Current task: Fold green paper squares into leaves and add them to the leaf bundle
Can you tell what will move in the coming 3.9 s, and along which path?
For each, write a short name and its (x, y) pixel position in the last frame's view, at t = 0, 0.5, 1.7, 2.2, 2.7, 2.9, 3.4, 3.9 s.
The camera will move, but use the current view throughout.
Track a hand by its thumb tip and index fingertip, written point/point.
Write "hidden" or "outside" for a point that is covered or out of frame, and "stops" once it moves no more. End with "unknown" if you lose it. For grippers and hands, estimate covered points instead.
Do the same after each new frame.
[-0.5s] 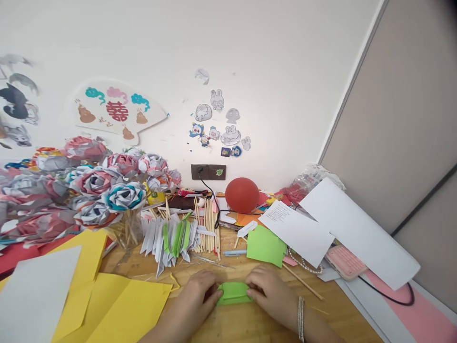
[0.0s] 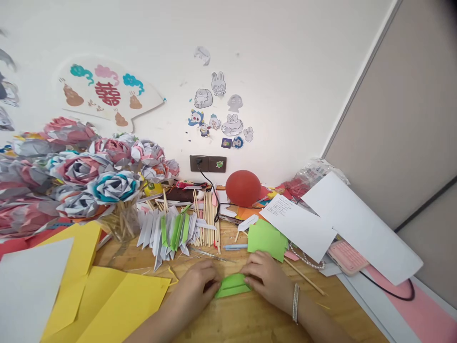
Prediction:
folded green paper leaf: (233, 285) (232, 291) (232, 294) (235, 291) (233, 293) (231, 290) (229, 290) (231, 295)
left hand: (215, 282)/(219, 294) (219, 281)/(229, 288) (221, 292)/(227, 294) (208, 295)/(222, 304) (222, 299)/(221, 308) (219, 292)/(218, 304) (215, 283)/(213, 287) (221, 294)/(222, 301)
right hand: (245, 279)/(240, 278) (242, 280)/(240, 286) (236, 284)/(246, 281) (257, 287)/(246, 288) (238, 295)/(241, 299) (237, 295)/(241, 298) (239, 289)/(244, 284) (229, 295)/(235, 293)

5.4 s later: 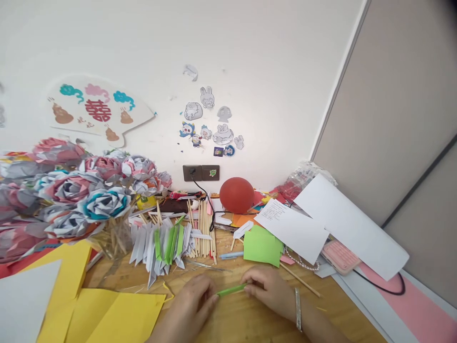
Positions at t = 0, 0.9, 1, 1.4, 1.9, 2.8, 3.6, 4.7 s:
folded green paper leaf: (231, 290) (226, 298) (226, 294) (225, 294) (226, 289) (154, 241) (157, 239) (156, 244)
green paper square: (262, 246) (262, 246) (262, 246) (262, 246) (262, 246) (262, 246) (261, 245) (226, 293)
left hand: (214, 295)/(211, 305) (216, 303)/(213, 309) (214, 301)/(214, 307) (212, 296)/(214, 306) (211, 289)/(215, 300) (156, 253)/(162, 247) (164, 257)/(166, 245) (223, 289)/(219, 305)
right hand: (244, 289)/(241, 291) (239, 289)/(237, 297) (240, 287)/(238, 294) (241, 288)/(237, 293) (243, 282)/(237, 288) (249, 287)/(235, 282) (263, 261)/(254, 249) (230, 290)/(228, 289)

